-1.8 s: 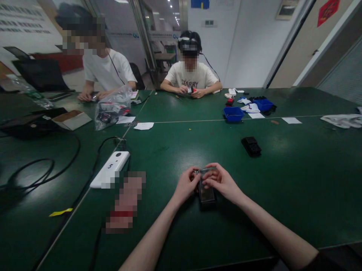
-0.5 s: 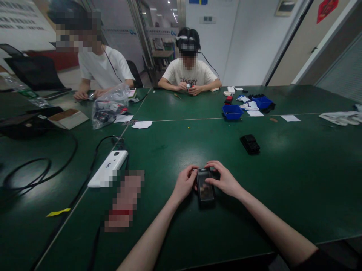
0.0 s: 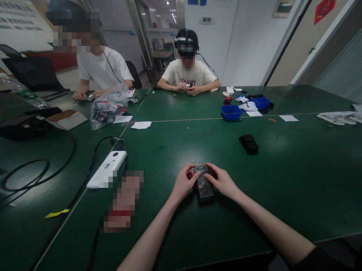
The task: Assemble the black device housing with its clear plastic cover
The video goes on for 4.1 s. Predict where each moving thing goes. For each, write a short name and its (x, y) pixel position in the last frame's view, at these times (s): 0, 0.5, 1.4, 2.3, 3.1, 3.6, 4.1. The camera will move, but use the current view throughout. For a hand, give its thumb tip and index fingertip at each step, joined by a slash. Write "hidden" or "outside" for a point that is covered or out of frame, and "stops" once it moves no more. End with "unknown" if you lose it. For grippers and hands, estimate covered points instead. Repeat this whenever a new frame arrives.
black device housing: (204, 184) (203, 183) (204, 189) (205, 189) (232, 161) (269, 164) (272, 165)
right hand: (205, 176)/(203, 164) (203, 177)/(203, 165) (204, 180)/(201, 170) (204, 179)/(202, 169) (231, 168)/(225, 155) (264, 168)/(259, 156) (245, 146)/(254, 133)

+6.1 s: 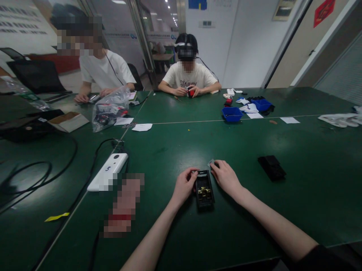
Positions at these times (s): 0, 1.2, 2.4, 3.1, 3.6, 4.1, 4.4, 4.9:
black device housing: (272, 168) (272, 168) (272, 168) (272, 168) (272, 168) (272, 168) (271, 166) (230, 164)
black device housing: (204, 190) (204, 192) (203, 188) (226, 154) (248, 146) (251, 147) stops
clear plastic cover: (214, 166) (205, 183) (203, 186) (222, 153) hidden hidden hidden hidden
left hand: (198, 173)/(201, 172) (199, 173)/(199, 173) (203, 177)/(199, 172) (201, 174)/(194, 166) (200, 174)/(197, 169) stops
right hand: (213, 170)/(210, 165) (202, 182)/(206, 169) (203, 181)/(203, 167) (226, 159)/(225, 146) (247, 153)/(241, 144) (249, 154)/(250, 144) (263, 162)/(269, 153) (225, 164)/(224, 154)

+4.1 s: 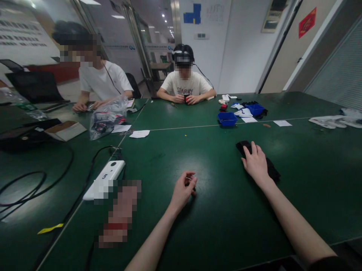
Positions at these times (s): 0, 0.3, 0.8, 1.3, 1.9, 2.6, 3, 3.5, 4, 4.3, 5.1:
black device housing: (271, 171) (264, 168) (224, 167) (202, 192) (200, 195) (200, 193) (200, 194) (200, 195) (200, 195) (199, 194) (200, 192)
clear plastic cover: hidden hidden (266, 172) (266, 172) (266, 172) (235, 176) (216, 178) (200, 188) stops
right hand: (244, 157)/(245, 147) (259, 165)/(264, 156) (221, 168)/(220, 158) (205, 180)/(199, 178) (230, 161)/(229, 163) (223, 172)/(222, 168) (212, 169)/(207, 165) (198, 186)/(197, 171) (200, 186)/(196, 173) (201, 184)/(196, 172) (203, 183)/(199, 171)

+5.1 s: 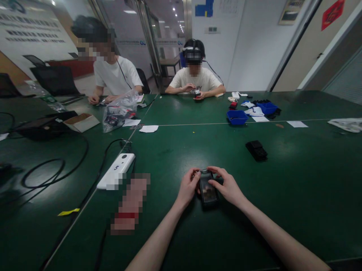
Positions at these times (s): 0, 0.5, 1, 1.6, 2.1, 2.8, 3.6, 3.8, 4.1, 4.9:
black device housing: (209, 190) (209, 188) (208, 185) (224, 172) (270, 170) (274, 172) (279, 174) stops
black device housing: (256, 151) (256, 151) (256, 151) (256, 151) (256, 151) (256, 151) (251, 149) (229, 159) (208, 177) (208, 192)
clear plastic cover: (209, 188) (209, 186) (207, 184) (219, 172) hidden hidden hidden hidden hidden hidden
left hand: (201, 173)/(202, 173) (203, 175)/(202, 172) (203, 174)/(200, 171) (204, 173)/(202, 169) (203, 173)/(204, 172) (203, 173)/(204, 173) (203, 173)/(204, 174) (203, 173)/(204, 173) (201, 172)/(200, 165) (203, 173)/(203, 174)
right hand: (210, 180)/(207, 169) (212, 180)/(208, 167) (208, 181)/(207, 168) (222, 176)/(220, 166) (265, 176)/(258, 167) (261, 168)/(262, 160) (250, 155)/(255, 143) (229, 165)/(233, 154) (211, 178)/(208, 170) (238, 158)/(242, 151)

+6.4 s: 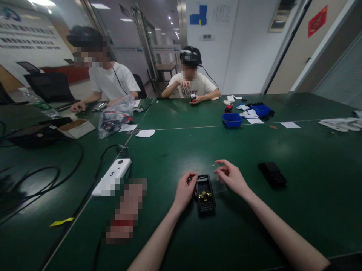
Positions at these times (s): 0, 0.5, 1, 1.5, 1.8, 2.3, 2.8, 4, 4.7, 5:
black device housing: (205, 194) (206, 195) (206, 195) (206, 195) (206, 195) (207, 194) (206, 185) (245, 148) stops
clear plastic cover: (219, 178) (205, 187) (205, 190) (206, 191) (206, 192) (206, 192) (205, 185) hidden hidden hidden
right hand: (217, 172)/(214, 165) (206, 186)/(204, 172) (205, 190)/(202, 175) (206, 188)/(202, 175) (207, 188)/(203, 175) (207, 188)/(204, 172) (206, 185)/(203, 167) (245, 156)/(240, 148) (253, 162)/(257, 151) (264, 168)/(272, 161)

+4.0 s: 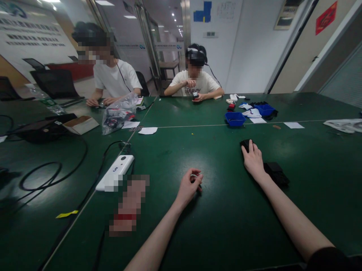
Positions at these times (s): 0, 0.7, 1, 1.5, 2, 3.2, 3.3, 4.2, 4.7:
black device housing: (276, 174) (274, 174) (273, 174) (261, 169) (212, 188) (267, 163) (259, 163) (208, 193) (207, 191)
clear plastic cover: hidden hidden hidden hidden (211, 189) (260, 172) (260, 172) (264, 172) (250, 168)
right hand: (247, 156)/(242, 147) (255, 162)/(260, 151) (267, 168)/(274, 162) (258, 162)/(261, 156) (215, 177)/(210, 172) (259, 162)/(266, 151) (252, 162)/(256, 152) (228, 170)/(225, 167) (246, 169)/(248, 166)

